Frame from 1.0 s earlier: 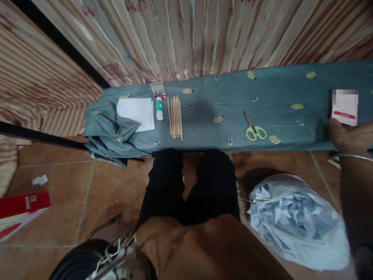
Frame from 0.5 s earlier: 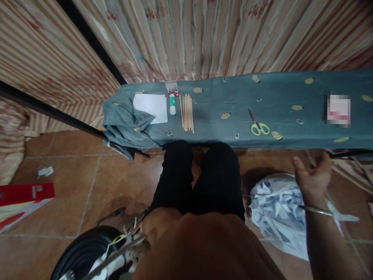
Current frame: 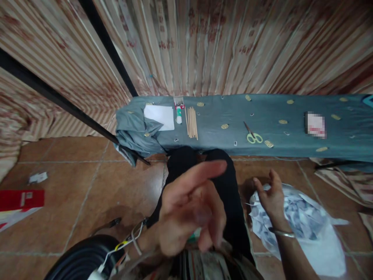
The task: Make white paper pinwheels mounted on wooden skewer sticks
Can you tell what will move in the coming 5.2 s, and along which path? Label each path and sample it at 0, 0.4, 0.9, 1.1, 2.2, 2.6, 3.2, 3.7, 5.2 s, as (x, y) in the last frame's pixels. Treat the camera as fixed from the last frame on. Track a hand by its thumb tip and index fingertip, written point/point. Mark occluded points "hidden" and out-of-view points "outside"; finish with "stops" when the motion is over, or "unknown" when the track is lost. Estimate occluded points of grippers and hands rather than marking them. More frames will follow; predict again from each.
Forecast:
left hand: (185, 215)/(204, 176) (201, 171)/(207, 159) (180, 166)/(179, 159) (160, 174)/(159, 169) (242, 124)/(245, 119) (204, 113)/(204, 100) (164, 134)/(166, 123) (159, 132)/(162, 128) (162, 130)/(165, 127)
right hand: (254, 179)/(269, 169) (238, 188)/(245, 176) (234, 188)/(241, 174) (238, 191)/(246, 176) (217, 143)/(217, 136) unknown

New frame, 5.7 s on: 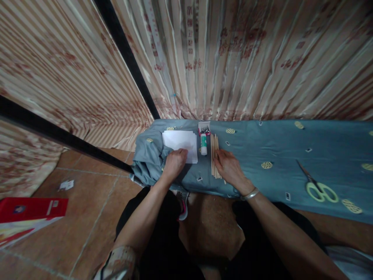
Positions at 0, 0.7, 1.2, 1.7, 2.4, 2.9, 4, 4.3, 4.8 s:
white square paper sheet: (181, 144) (181, 142) (184, 134) (255, 157) (255, 161) (263, 160) (253, 161) (261, 166) (264, 167)
left hand: (185, 155)/(187, 155) (189, 149)/(190, 153) (185, 141)/(187, 139) (258, 175)/(261, 176) (245, 172)/(247, 171) (261, 175)/(255, 173) (237, 169)/(243, 169) (255, 178)/(254, 176) (249, 175)/(252, 168)
right hand: (215, 158)/(213, 155) (215, 158)/(214, 156) (217, 158)/(215, 151) (274, 148)/(262, 150) (275, 164)/(279, 155) (274, 176)/(266, 169) (277, 180)/(264, 172) (267, 183)/(261, 170) (278, 178)/(271, 167)

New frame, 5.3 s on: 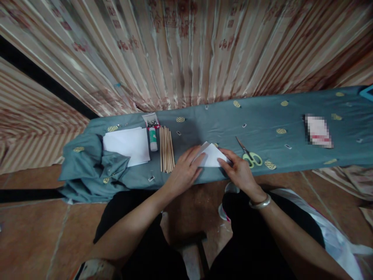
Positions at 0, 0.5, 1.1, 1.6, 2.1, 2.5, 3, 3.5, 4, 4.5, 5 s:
wooden skewer: (173, 148) (173, 148) (173, 148) (173, 148) (173, 148) (173, 148) (173, 148) (173, 148) (173, 148) (175, 160) (180, 155)
left hand: (202, 169)/(207, 157) (209, 186)/(212, 167) unknown
right hand: (219, 158)/(218, 150) (216, 155)/(215, 147) (215, 154)/(211, 149) (214, 155)/(211, 150) (211, 161)/(212, 150) (213, 163)/(212, 149) (230, 163)/(230, 149) (223, 163)/(224, 149) (222, 164)/(223, 151) (229, 164)/(229, 153) (226, 162)/(227, 149)

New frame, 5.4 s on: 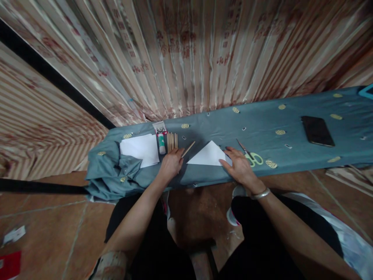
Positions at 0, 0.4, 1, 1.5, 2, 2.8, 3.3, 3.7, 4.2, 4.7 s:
white square paper sheet: (210, 155) (210, 156) (210, 150) (213, 151) (209, 146) (209, 160) (210, 159) (212, 160) (213, 157) (210, 157)
left hand: (180, 158)/(184, 150) (178, 152)/(180, 145) (199, 158)/(200, 153) (198, 157)/(200, 156) (198, 158)/(198, 149) (198, 165)/(204, 164) (201, 169)/(204, 168) (201, 163)/(201, 154) (209, 170)/(213, 159) (212, 177)/(213, 161)
right hand: (221, 159)/(222, 152) (221, 155)/(220, 155) (221, 159)/(217, 156) (221, 167)/(215, 162) (219, 163)/(213, 157) (217, 171)/(209, 168) (221, 170)/(218, 167) (222, 162)/(222, 157) (220, 158)/(222, 155) (220, 157)/(222, 153)

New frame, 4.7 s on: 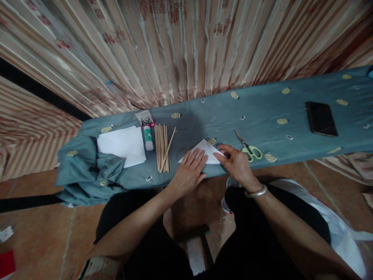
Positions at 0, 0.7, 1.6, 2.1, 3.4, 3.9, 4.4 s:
left hand: (206, 175)/(207, 158) (206, 176)/(207, 158) (207, 177)/(207, 158) (206, 177)/(207, 158) (183, 183)/(184, 163) (181, 184)/(181, 165) (182, 184)/(182, 166)
right hand: (215, 152)/(217, 147) (215, 152)/(216, 146) (212, 161)/(217, 144) (235, 163)/(237, 147) (232, 163)/(231, 149) (240, 159)/(233, 150) (225, 158)/(223, 158)

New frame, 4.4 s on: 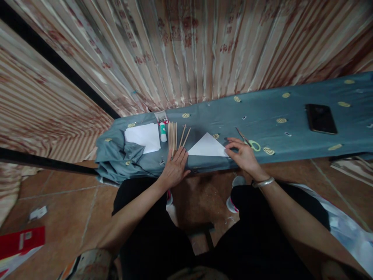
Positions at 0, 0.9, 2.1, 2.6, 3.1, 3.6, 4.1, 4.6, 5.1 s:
white square paper sheet: (207, 146) (196, 135) (199, 125) (196, 120) (191, 113) (185, 109) (184, 108) (194, 111) (195, 111)
green-handled scissors: (249, 142) (249, 142) (249, 142) (243, 141) (246, 143) (214, 141) (209, 147) (206, 148) (206, 148)
left hand: (188, 169)/(189, 154) (185, 133)/(187, 133) (188, 122)/(187, 124) (186, 117)/(184, 118) (179, 115)/(178, 114) (173, 113)/(172, 113) (172, 113)/(171, 112) (182, 115)/(180, 113) (183, 115)/(182, 114)
right hand: (226, 148)/(225, 149) (214, 143)/(212, 144) (222, 141)/(218, 135) (234, 138)/(235, 135) (248, 148)/(252, 146) (216, 142)/(215, 143) (208, 146)/(205, 148) (205, 148)/(199, 148) (204, 148)/(199, 148)

